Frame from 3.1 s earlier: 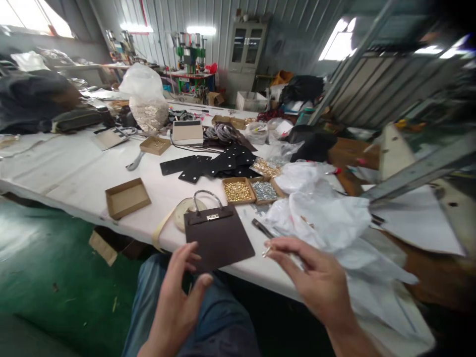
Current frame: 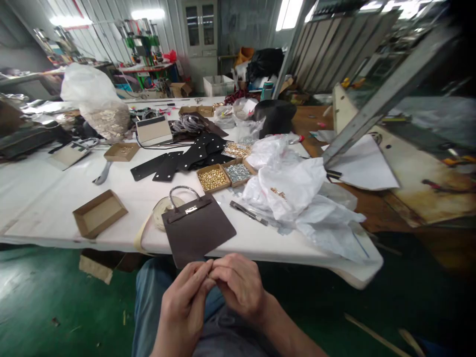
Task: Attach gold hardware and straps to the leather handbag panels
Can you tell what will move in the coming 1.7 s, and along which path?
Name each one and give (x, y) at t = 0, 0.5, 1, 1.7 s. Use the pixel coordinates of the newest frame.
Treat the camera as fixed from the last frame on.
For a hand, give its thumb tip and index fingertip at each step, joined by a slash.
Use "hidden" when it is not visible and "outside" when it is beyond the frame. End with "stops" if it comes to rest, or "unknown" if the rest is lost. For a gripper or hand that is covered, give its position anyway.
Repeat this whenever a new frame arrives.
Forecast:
left hand: (210, 280)/(219, 265) (198, 278)/(203, 264) (179, 279)/(194, 263) (177, 292)/(183, 263)
right hand: (218, 279)/(211, 278) (205, 279)/(196, 277) (196, 271)/(189, 271) (176, 284)/(178, 290)

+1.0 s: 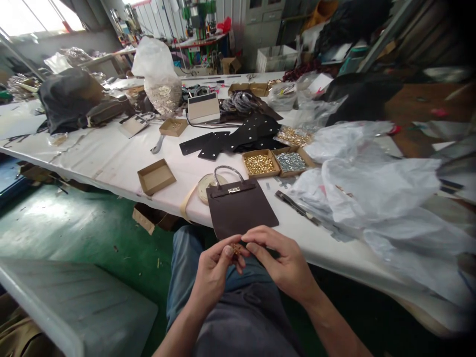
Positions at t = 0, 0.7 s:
left hand: (232, 246)/(243, 238) (228, 256)/(232, 235)
right hand: (250, 245)/(243, 243) (233, 249)/(230, 256)

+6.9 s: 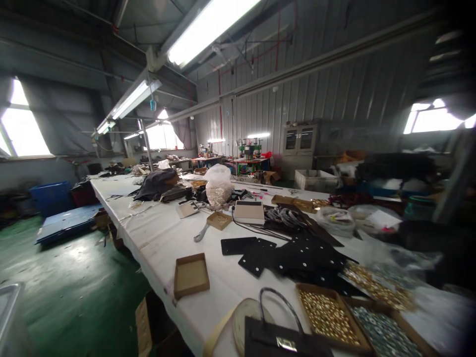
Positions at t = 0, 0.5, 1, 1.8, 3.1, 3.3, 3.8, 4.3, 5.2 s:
brown leather handbag panel with handle: (286, 342) (286, 342) (286, 342) (286, 342) outside outside outside outside outside

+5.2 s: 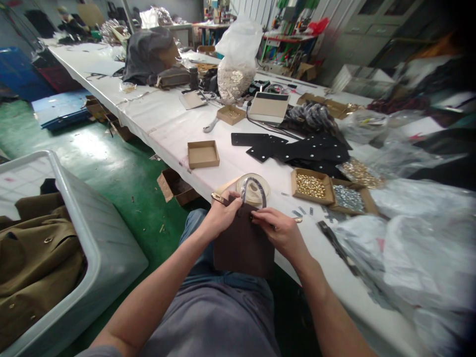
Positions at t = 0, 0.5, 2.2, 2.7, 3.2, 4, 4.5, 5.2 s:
brown leather handbag panel with handle: (243, 241) (244, 243) (244, 242) (243, 244) (242, 247) (259, 254) (259, 249) (260, 249)
small gold turn-lock clasp: (253, 216) (252, 217) (249, 229) (250, 233) (255, 230) (263, 225) stops
left hand: (241, 199)/(242, 198) (239, 200)/(241, 199) (242, 224)/(234, 213) (243, 228)/(235, 218) (245, 233)/(236, 218) (254, 211)/(249, 213) (251, 212)/(247, 208) (253, 213)/(247, 214)
right hand: (257, 219)/(250, 215) (256, 220)/(250, 223) (252, 230)/(261, 227) (255, 234)/(253, 232) unknown

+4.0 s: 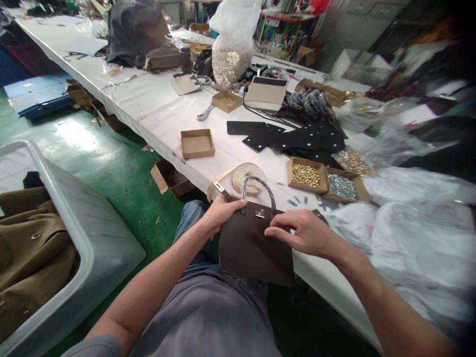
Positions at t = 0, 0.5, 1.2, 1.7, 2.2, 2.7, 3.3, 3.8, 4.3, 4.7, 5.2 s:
brown leather handbag panel with handle: (255, 243) (255, 238) (256, 238) (255, 237) (254, 237) (254, 234) (249, 232) (252, 237) (246, 239) (252, 230) (258, 232)
small gold turn-lock clasp: (260, 214) (258, 211) (256, 213) (256, 214) (263, 217) (259, 230) (250, 235) hidden hidden hidden hidden
left hand: (251, 201)/(245, 203) (247, 201)/(243, 198) (249, 203)/(243, 203) (249, 203)/(243, 201) (255, 209)/(250, 203) (252, 222)/(251, 218) (244, 229)/(235, 225) (238, 257)/(250, 230) (230, 254)/(229, 259) (243, 253)/(246, 246) (248, 257)/(249, 250)
right hand: (269, 227)/(272, 231) (267, 217)/(261, 215) (262, 216)/(264, 221) (262, 218)/(263, 224) (276, 215)/(280, 209) (266, 228)/(260, 223) (257, 229)/(256, 231) (273, 241)/(266, 236) (270, 258)/(256, 252) (271, 265)/(259, 255) (287, 257)/(270, 249)

